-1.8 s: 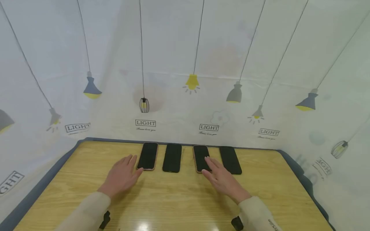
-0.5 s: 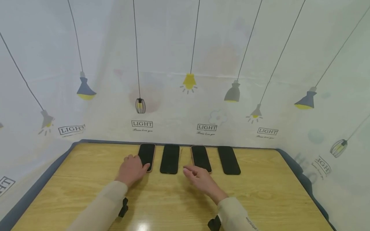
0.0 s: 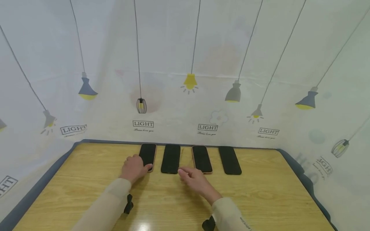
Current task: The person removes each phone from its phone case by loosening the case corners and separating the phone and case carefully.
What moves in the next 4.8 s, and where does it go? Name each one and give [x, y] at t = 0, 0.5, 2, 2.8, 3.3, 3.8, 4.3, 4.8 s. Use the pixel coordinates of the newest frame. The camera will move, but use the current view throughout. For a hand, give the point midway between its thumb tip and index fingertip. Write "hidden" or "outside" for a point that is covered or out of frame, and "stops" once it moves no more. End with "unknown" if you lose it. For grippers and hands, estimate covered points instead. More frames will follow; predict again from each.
smartphone with black screen: [147, 157] [147, 157] [172, 167] [179, 175] stops
pink phone case: [147, 158] [147, 158] [172, 167] [179, 175] stops
left hand: [146, 162] [148, 166] [169, 169] [176, 180] stops
right hand: [179, 167] [177, 167] [185, 153] [189, 155] stops

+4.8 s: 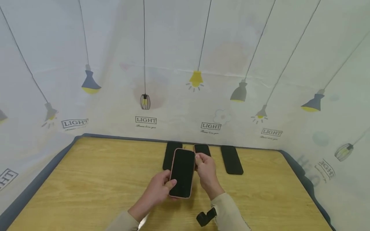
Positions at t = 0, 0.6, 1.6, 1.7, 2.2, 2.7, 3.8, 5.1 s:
smartphone with black screen: [183, 173] [181, 171] [173, 160] [174, 160] [175, 159] [173, 159] [175, 161] [174, 163]
pink phone case: [183, 173] [181, 171] [173, 160] [174, 160] [175, 159] [173, 159] [175, 162] [163, 164]
left hand: [178, 177] [177, 176] [170, 166] [170, 166] [171, 164] [171, 165] [172, 167] [171, 169]
right hand: [194, 154] [192, 153] [182, 174] [182, 173] [183, 171] [183, 171] [186, 175] [181, 177]

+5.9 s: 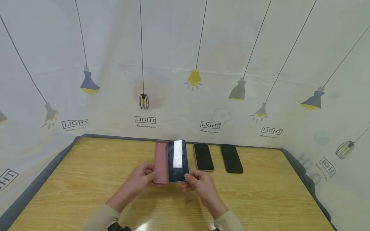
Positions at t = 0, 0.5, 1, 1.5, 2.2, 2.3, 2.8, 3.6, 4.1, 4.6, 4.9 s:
smartphone with black screen: [178, 161] [180, 161] [178, 165] [173, 173] [169, 181] [168, 182] [165, 188] [163, 190] stops
pink phone case: [161, 162] [153, 157] [147, 152] stops
left hand: [159, 169] [150, 164] [143, 157] stops
right hand: [185, 173] [186, 174] [184, 179] [179, 186] [174, 194] [173, 195] [171, 202] [170, 205] [172, 206] [172, 205] [174, 194]

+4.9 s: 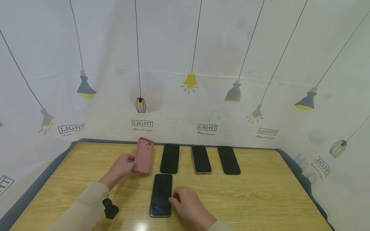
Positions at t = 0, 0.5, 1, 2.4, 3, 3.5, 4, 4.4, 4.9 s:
left hand: [139, 160] [138, 161] [138, 162] [149, 157] [161, 160] [166, 160] [171, 161] [173, 164] [174, 163]
right hand: [172, 197] [176, 188] [177, 188] [188, 170] [191, 171] [192, 173] [190, 174] stops

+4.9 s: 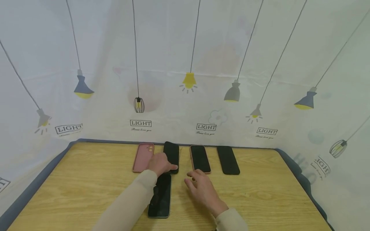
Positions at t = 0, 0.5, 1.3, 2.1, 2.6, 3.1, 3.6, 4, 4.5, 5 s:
smartphone with black screen: [171, 157] [173, 155] [175, 163] [180, 171] [179, 172] [179, 173] [179, 172] [179, 171] [176, 167] [174, 161]
black phone case: [171, 158] [173, 156] [175, 163] [180, 172] [179, 172] [179, 173] [179, 172] [179, 172] [176, 167] [174, 162]
left hand: [173, 164] [169, 155] [170, 167] [176, 177] [176, 178] [176, 178] [175, 177] [175, 175] [172, 172] [171, 167]
right hand: [187, 174] [188, 168] [189, 154] [190, 157] [192, 155] [191, 155] [192, 155] [191, 154] [187, 155] [184, 161]

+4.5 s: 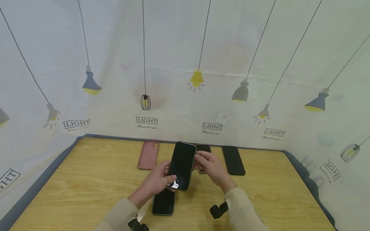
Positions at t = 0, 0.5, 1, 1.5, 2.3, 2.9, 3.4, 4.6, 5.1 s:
smartphone with black screen: [182, 166] [180, 160] [179, 156] [182, 157] [181, 159] [180, 158] [179, 158] [181, 160] [182, 161]
black phone case: [182, 166] [180, 161] [179, 156] [182, 157] [181, 159] [180, 159] [179, 158] [180, 160] [180, 161]
left hand: [178, 170] [177, 166] [176, 161] [178, 161] [178, 164] [177, 162] [176, 163] [178, 165] [179, 165]
right hand: [192, 154] [189, 160] [185, 168] [188, 171] [188, 168] [187, 168] [190, 172] stops

